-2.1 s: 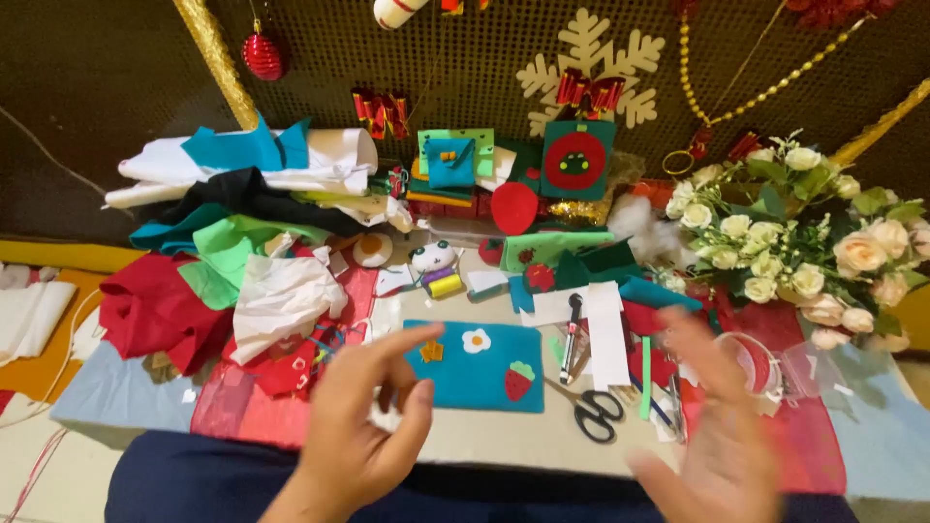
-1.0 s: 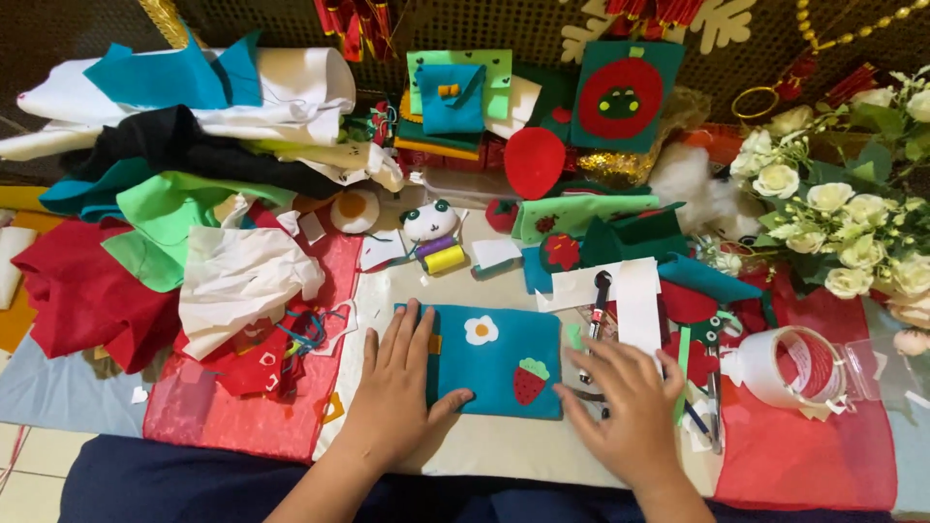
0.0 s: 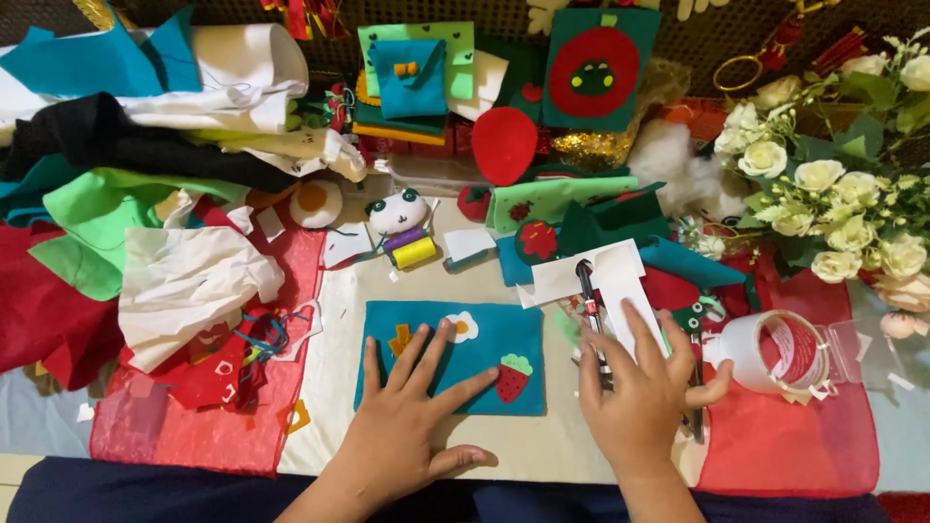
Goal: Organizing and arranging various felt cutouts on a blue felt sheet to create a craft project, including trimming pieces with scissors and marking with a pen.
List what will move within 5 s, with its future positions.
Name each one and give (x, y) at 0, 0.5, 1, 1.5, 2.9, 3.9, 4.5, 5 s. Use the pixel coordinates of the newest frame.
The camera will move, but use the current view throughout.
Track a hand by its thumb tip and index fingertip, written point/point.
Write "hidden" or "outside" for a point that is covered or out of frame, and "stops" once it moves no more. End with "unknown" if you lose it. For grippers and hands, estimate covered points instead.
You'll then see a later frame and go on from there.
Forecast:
teal felt sheet with egg and strawberry cutouts: (452, 357) (452, 357) (431, 339) outside outside outside outside (413, 347)
left hand: (494, 458)/(498, 368) (429, 376)/(383, 316) (336, 353)/(350, 302) outside outside outside outside (410, 374)/(405, 354)
right hand: (589, 345)/(587, 335) (524, 401)/(518, 366) (517, 395)/(553, 342) (509, 421)/(505, 395) (492, 405)/(496, 393) (491, 408)/(494, 396) (492, 409)/(496, 397) (545, 382)/(518, 367)

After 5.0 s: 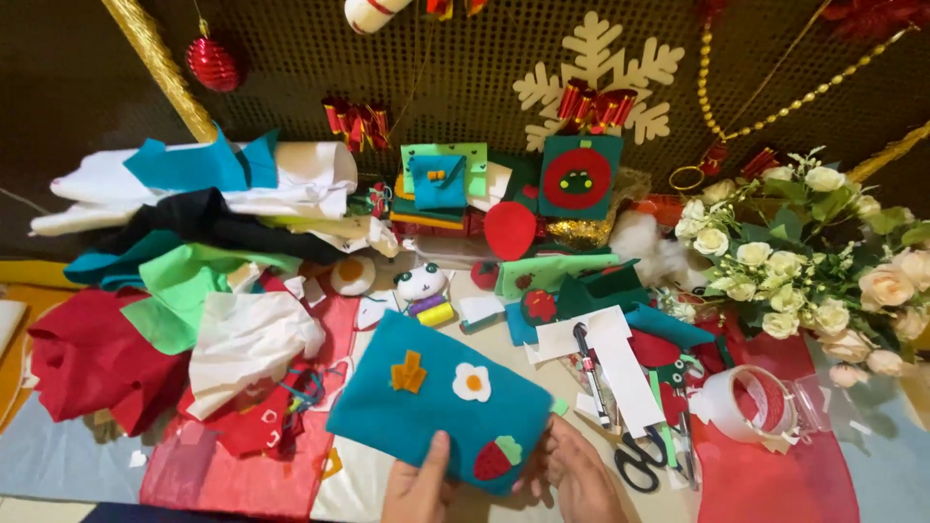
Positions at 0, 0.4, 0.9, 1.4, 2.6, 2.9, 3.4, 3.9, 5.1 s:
teal felt sheet with egg and strawberry cutouts: (439, 401) (501, 407) (485, 417) (498, 423) (448, 351) (488, 328) (577, 310) (585, 319) (572, 322)
left hand: (438, 425)/(430, 409) (428, 412)/(387, 343) (506, 501)/(461, 396) (434, 434)/(412, 408) (298, 320)/(322, 308) (392, 352)/(386, 335) (473, 345)/(504, 279) (493, 354)/(529, 289) (489, 347)/(517, 288)
right hand: (557, 430)/(531, 420) (563, 427)/(582, 377) (505, 468)/(519, 398) (527, 440)/(568, 391) (494, 398)/(495, 385) (523, 380)/(528, 374) (619, 361)/(624, 344) (635, 361)/(635, 345) (612, 367)/(611, 360)

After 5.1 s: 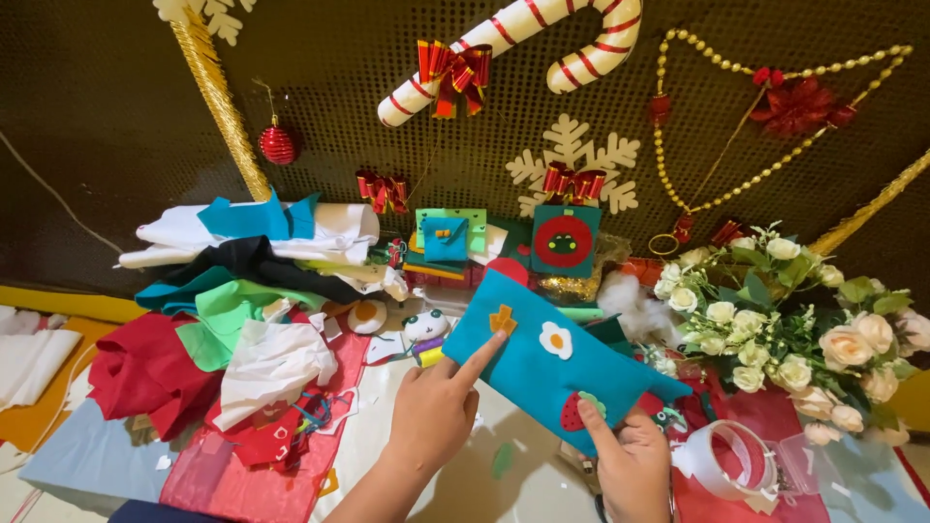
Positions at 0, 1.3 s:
teal felt sheet with egg and strawberry cutouts: (549, 363) (78, 256)
left hand: (473, 380)/(498, 329) (59, 226)/(70, 240)
right hand: (582, 405)/(584, 400) (537, 406)/(518, 410)

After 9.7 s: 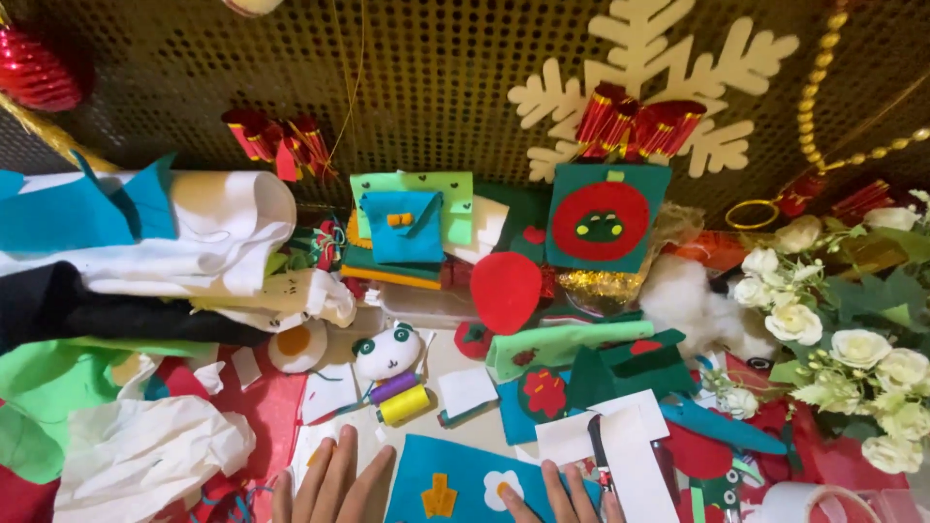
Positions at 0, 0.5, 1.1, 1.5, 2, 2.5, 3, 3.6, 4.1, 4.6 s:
left hand: (408, 497)/(385, 440) outside/(382, 448) outside/(386, 449) outside/(387, 456) outside/(389, 464) outside/(385, 476) outside/(399, 474) outside/(418, 514) outside outside
right hand: outside/(505, 478) outside/(508, 486) outside/(506, 492) outside/(506, 493) outside/(502, 511) outside/(502, 522) outside outside (473, 427)/(470, 396) (428, 373)/(446, 346)

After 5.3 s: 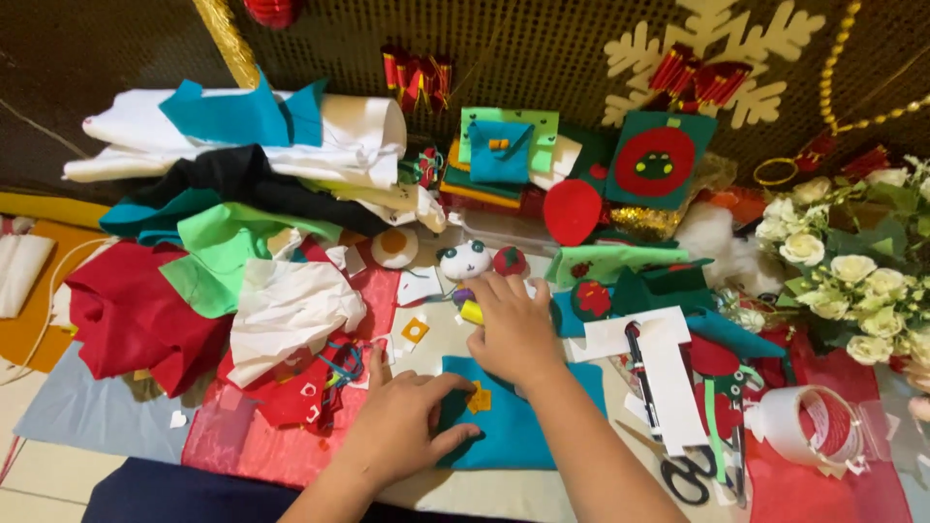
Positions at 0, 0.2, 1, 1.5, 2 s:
white felt plush with green eyes: (465, 259) (465, 259) (452, 273) (480, 218) (477, 214)
yellow thread spool: (474, 312) (461, 325) (411, 356) stops
purple thread spool: (462, 295) (452, 313) (422, 310) stops
right hand: (479, 328)/(465, 279) (463, 335)/(458, 298) (465, 294)/(466, 261) (496, 227)/(492, 201) (470, 232)/(486, 209)

